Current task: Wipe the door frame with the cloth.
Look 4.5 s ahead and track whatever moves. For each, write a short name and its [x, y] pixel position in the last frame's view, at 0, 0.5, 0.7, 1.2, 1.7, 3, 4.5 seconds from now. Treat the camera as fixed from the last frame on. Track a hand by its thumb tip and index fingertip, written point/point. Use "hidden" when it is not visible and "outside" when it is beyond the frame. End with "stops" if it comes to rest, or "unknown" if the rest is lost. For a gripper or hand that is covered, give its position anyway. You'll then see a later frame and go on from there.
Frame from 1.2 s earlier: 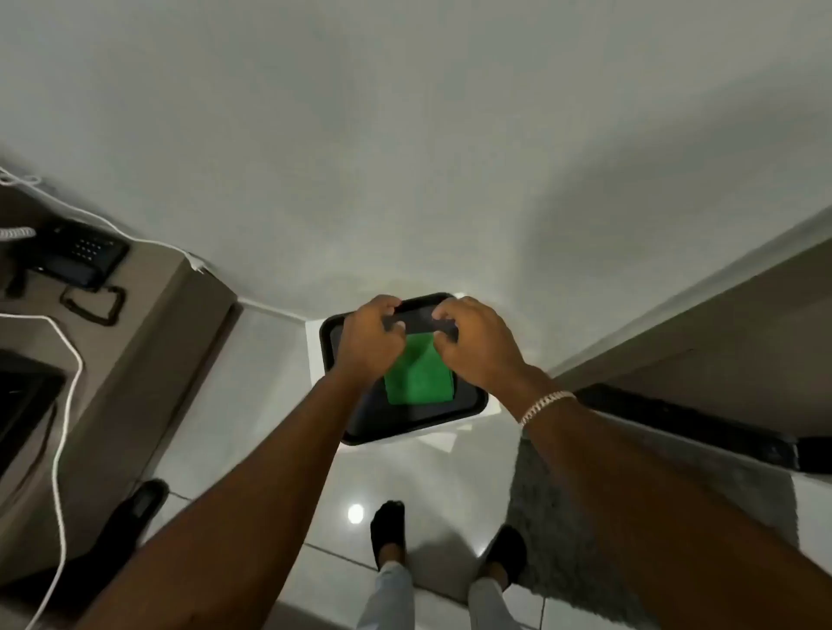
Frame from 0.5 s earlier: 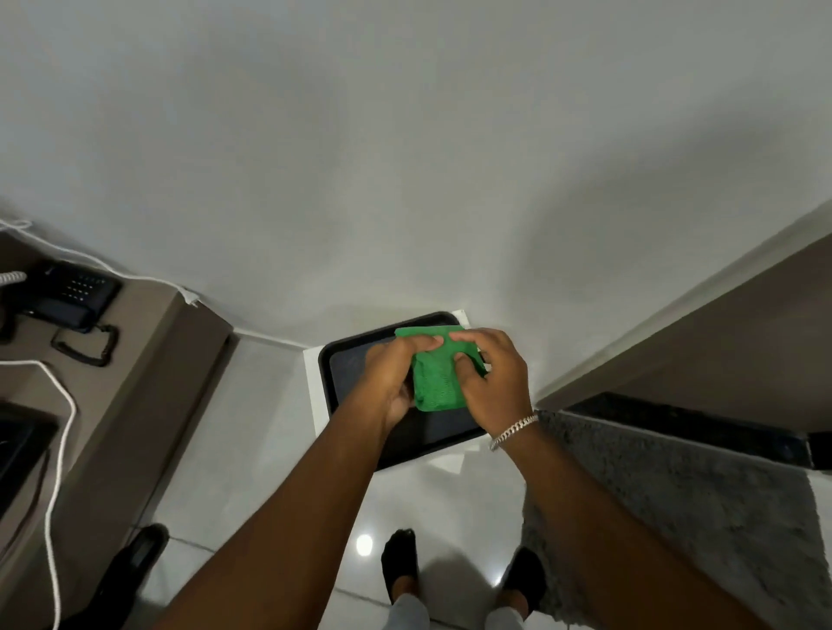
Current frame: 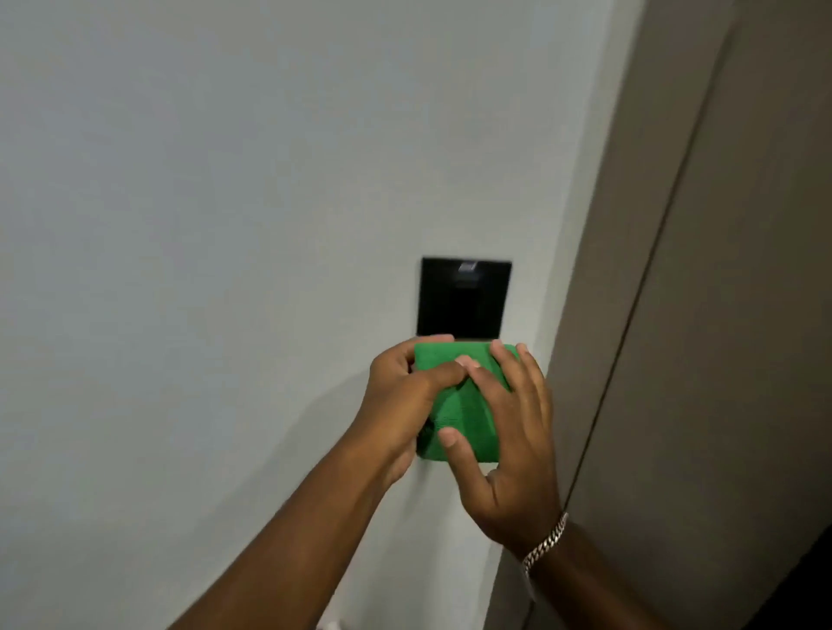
folded green cloth: [465, 401] outside outside outside outside outside outside
left hand: [465, 365]/[461, 347] outside outside outside outside outside outside
right hand: [450, 421]/[472, 362] outside outside outside outside outside outside

